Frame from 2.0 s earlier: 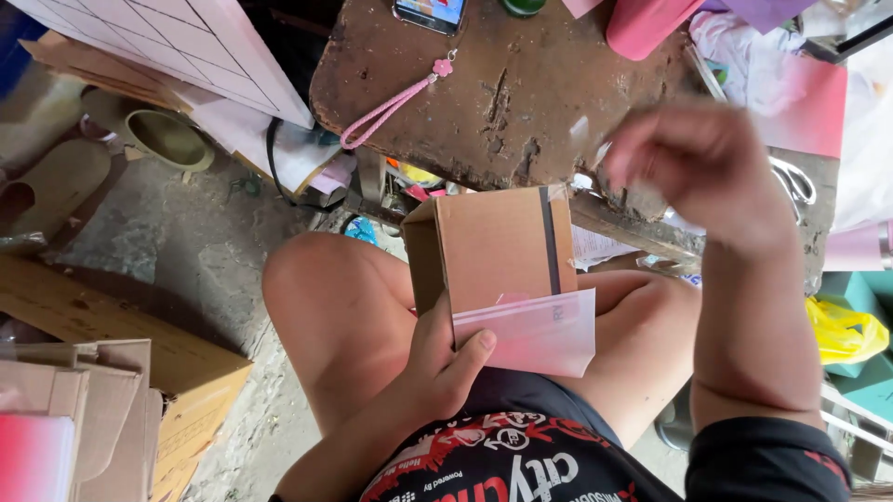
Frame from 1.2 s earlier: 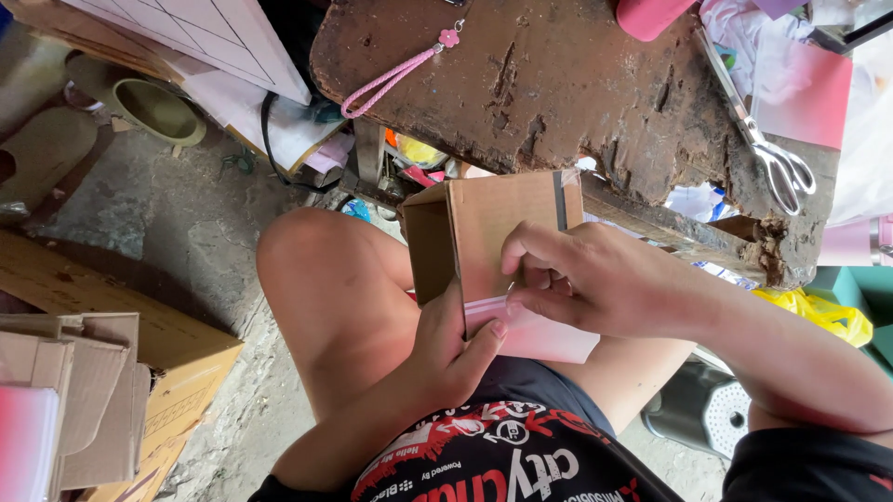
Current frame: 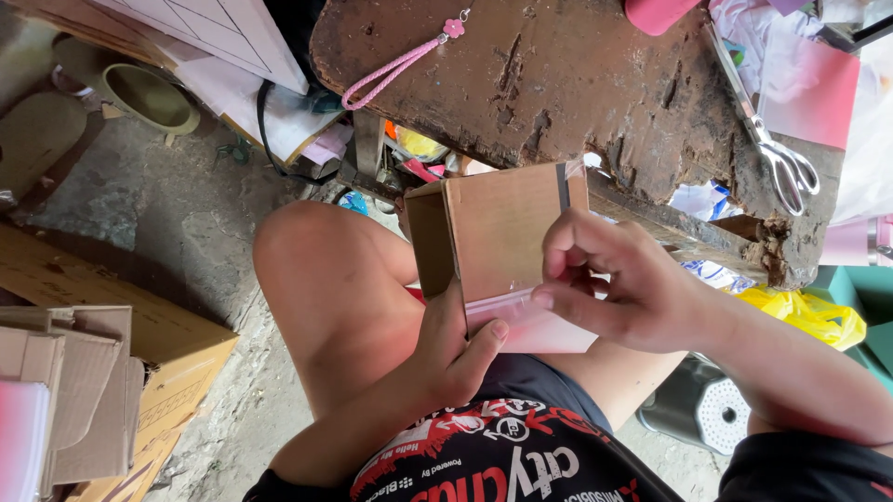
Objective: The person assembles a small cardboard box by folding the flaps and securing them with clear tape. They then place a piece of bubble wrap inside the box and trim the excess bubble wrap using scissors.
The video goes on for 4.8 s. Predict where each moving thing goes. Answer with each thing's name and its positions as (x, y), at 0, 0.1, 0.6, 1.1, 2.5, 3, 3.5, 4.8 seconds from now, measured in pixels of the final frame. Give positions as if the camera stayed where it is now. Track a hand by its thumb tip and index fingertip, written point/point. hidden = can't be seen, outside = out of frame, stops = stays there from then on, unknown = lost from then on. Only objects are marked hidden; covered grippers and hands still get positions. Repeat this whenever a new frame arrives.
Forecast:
small cardboard box: (495, 237) (495, 237) (491, 237) (482, 234) (482, 247) (515, 281) (519, 237) (521, 252)
pink gradient translucent wrapping sheet: (530, 323) (530, 323) (527, 322) (519, 317) (500, 330) (515, 305) (519, 253) (545, 260)
left hand: (496, 322)/(504, 274) (495, 320)/(500, 270) (499, 319)/(504, 270) (485, 318)/(487, 279) (446, 344)/(447, 336) (472, 329)/(453, 315) (472, 334)/(463, 313) (513, 357)/(488, 321)
right hand: (540, 295)/(563, 283) (547, 299)/(568, 278) (525, 292)/(544, 275) (502, 294)/(549, 250) (548, 318)/(564, 279) (536, 301)/(563, 261) (526, 338)/(555, 289) (589, 269)/(615, 255)

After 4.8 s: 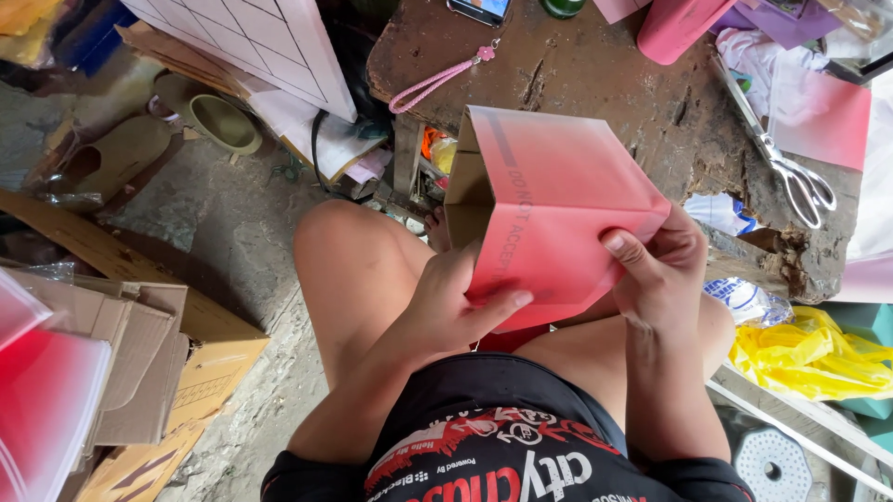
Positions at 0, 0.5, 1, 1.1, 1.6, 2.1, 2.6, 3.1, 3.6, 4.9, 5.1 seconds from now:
small cardboard box: (537, 209) (534, 210) (525, 199) (526, 192) (527, 205) (538, 193) (520, 202) (532, 229) (527, 238) (545, 204) (532, 191)
pink gradient translucent wrapping sheet: (558, 216) (538, 217) (528, 199) (544, 192) (541, 226) (552, 193) (523, 202) (535, 235) (529, 242) (559, 205) (573, 170)
left hand: (527, 298)/(506, 267) (503, 271)/(490, 237) (490, 254)/(485, 232) (483, 272)/(477, 252) (493, 266)/(473, 256) (488, 274)/(474, 256) (484, 232)/(456, 248) (491, 246)/(474, 254) (485, 239)/(480, 239) (480, 285)/(479, 284) (525, 298)/(517, 293)
right hand: (599, 229)/(622, 219) (555, 260)/(582, 216) (548, 275)/(570, 264) (564, 269)/(586, 247) (582, 221)/(605, 204) (559, 237)/(586, 208) (525, 285)/(565, 230) (552, 244)/(574, 215) (551, 270)/(568, 219) (576, 283)/(622, 200) (575, 267)/(621, 201)

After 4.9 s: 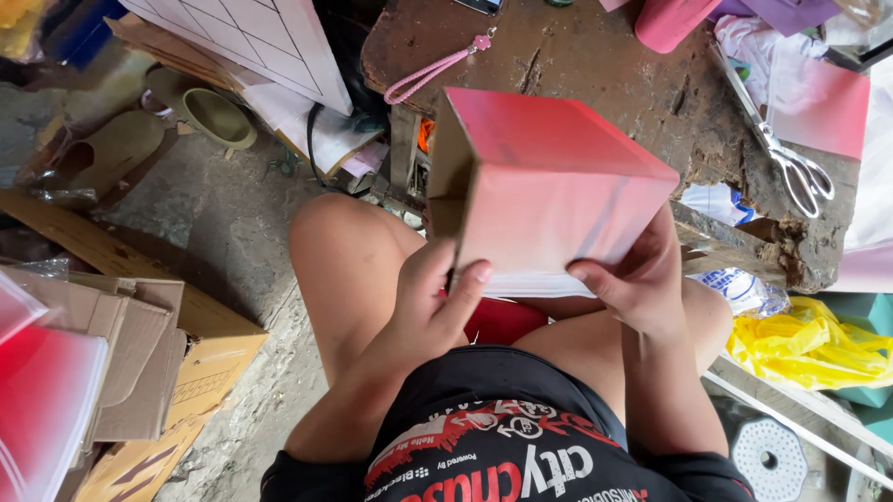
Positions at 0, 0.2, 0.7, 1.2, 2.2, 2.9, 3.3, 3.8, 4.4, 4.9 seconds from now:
small cardboard box: (544, 192) (530, 179) (541, 169) (339, 169) (451, 118) (447, 110) (465, 100) (471, 105) (439, 115) (446, 114)
pink gradient translucent wrapping sheet: (558, 192) (572, 157) (580, 154) (426, 279) (465, 107) (468, 99) (505, 57) (513, 61) (443, 123) (449, 117)
left hand: (479, 274)/(478, 273) (525, 286)/(517, 281) (523, 287)/(513, 273) (325, 239)/(321, 171) (438, 230)/(447, 216) (437, 219)/(445, 200) (478, 192)/(494, 175) (491, 194)/(503, 179) (408, 205)/(392, 239) (423, 200)/(411, 215)
right hand: (575, 272)/(621, 188) (574, 256)/(620, 189) (575, 260)/(628, 193) (710, 265)/(718, 224) outside outside (527, 136)/(541, 123) (537, 129)/(539, 141) outside outside

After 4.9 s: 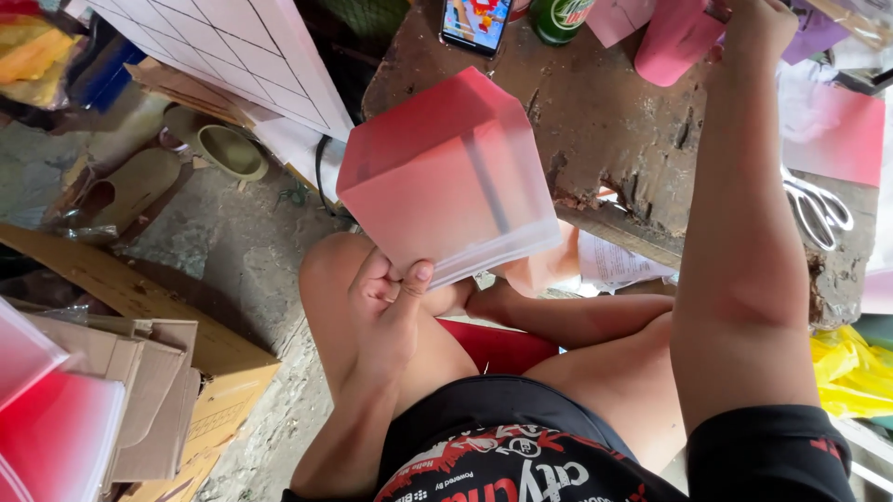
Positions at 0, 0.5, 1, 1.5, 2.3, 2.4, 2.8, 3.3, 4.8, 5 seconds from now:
small cardboard box: (446, 179) (437, 171) (498, 203) (504, 210) (511, 220) (504, 221) (490, 218) (429, 203) (520, 185) (535, 176)
pink gradient translucent wrapping sheet: (449, 181) (441, 174) (503, 203) (506, 209) (512, 219) (507, 218) (495, 218) (432, 203) (523, 181) (538, 174)
piece of clear tape: hidden hidden (618, 220) (489, 325) (497, 321) (503, 317) hidden hidden hidden hidden
piece of clear tape: hidden hidden hidden hidden hidden hidden hidden hidden (607, 262) (583, 241)
left hand: (425, 265)/(414, 278) (418, 249)/(410, 265) (465, 266)/(463, 264) (480, 282)/(479, 275) (487, 302)/(487, 288) (487, 302)/(485, 285) (468, 296)/(463, 286) (393, 288)/(394, 248) (478, 211)/(483, 185) (494, 197)/(506, 146)
right hand: outside/(743, 14) (693, 53)/(705, 55) (636, 258)/(639, 191) (510, 322)/(478, 317) (485, 339)/(527, 274) (501, 332)/(555, 259) (502, 357)/(559, 314) (722, 9)/(732, 28) (627, 262)/(606, 269) (592, 231)/(586, 246)

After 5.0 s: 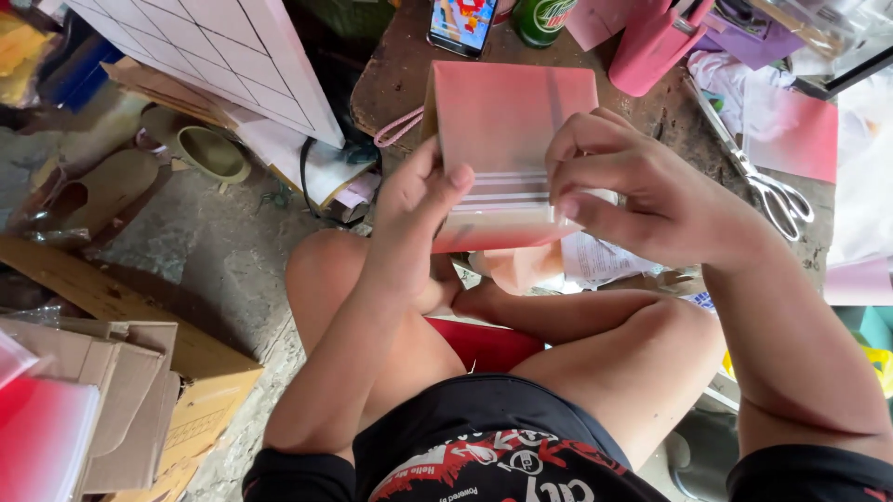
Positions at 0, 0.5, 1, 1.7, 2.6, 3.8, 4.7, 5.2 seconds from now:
small cardboard box: (509, 153) (503, 148) (503, 151) (499, 147) (494, 145) (497, 140) (570, 90) (559, 78)
pink gradient translucent wrapping sheet: (512, 151) (503, 144) (503, 147) (501, 144) (497, 139) (499, 140) (576, 86) (570, 72)
piece of clear tape: (555, 213) (522, 217) (520, 220) hidden hidden hidden hidden hidden
left hand: (469, 170)/(482, 128) (496, 202)/(447, 130) (499, 209)/(455, 137) (473, 196)/(462, 144) (494, 206)/(502, 188) (461, 212)/(465, 153) (536, 151)/(534, 106) (566, 141)/(581, 123)
right hand: (563, 202)/(558, 219) (520, 217)/(537, 214) (512, 219)/(537, 225) (531, 220)/(549, 223) (532, 222)/(542, 237) (575, 198)/(640, 134) (620, 124)/(690, 62) (621, 126)/(690, 58)

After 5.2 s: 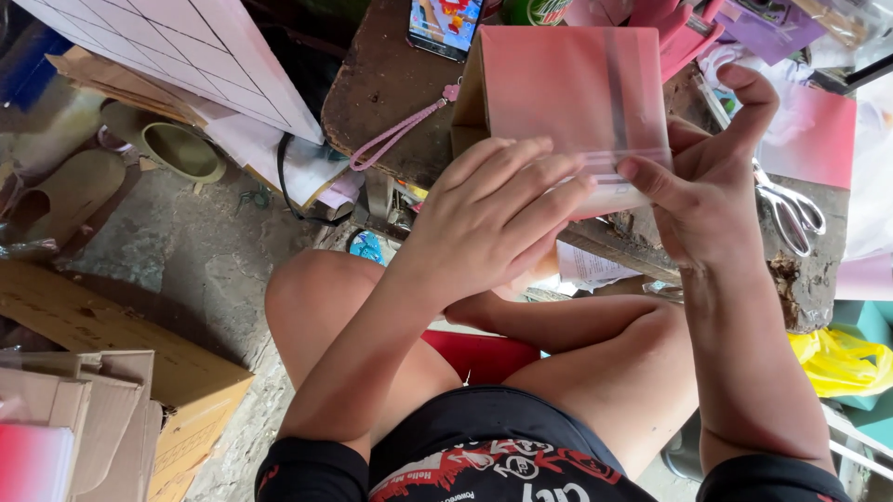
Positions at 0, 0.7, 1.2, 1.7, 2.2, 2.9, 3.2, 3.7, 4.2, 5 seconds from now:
small cardboard box: (558, 119) (582, 119) (588, 119) (582, 121) (577, 121) (577, 118) (594, 120) (591, 121) (588, 108) (594, 126)
pink gradient translucent wrapping sheet: (572, 112) (586, 105) (592, 110) (583, 114) (578, 114) (577, 111) (595, 116) (596, 116) (595, 104) (603, 120)
left hand: (567, 201)/(585, 182) (574, 217)/(557, 197) (568, 164)/(556, 176) (554, 166)/(543, 177) (546, 169)/(535, 180) (527, 151)/(505, 172) (538, 152)/(545, 161) (552, 172)/(534, 175) (546, 160)/(540, 167) (591, 291)/(580, 227)
right hand: (629, 170)/(713, 92) (639, 166)/(617, 213) (602, 170)/(611, 184) (609, 175)/(594, 103) (595, 167)/(607, 143) (613, 162)/(631, 130) (638, 165)/(599, 166) (691, 0)/(723, 40) (656, 87)/(654, 97) (696, 349)/(655, 343)

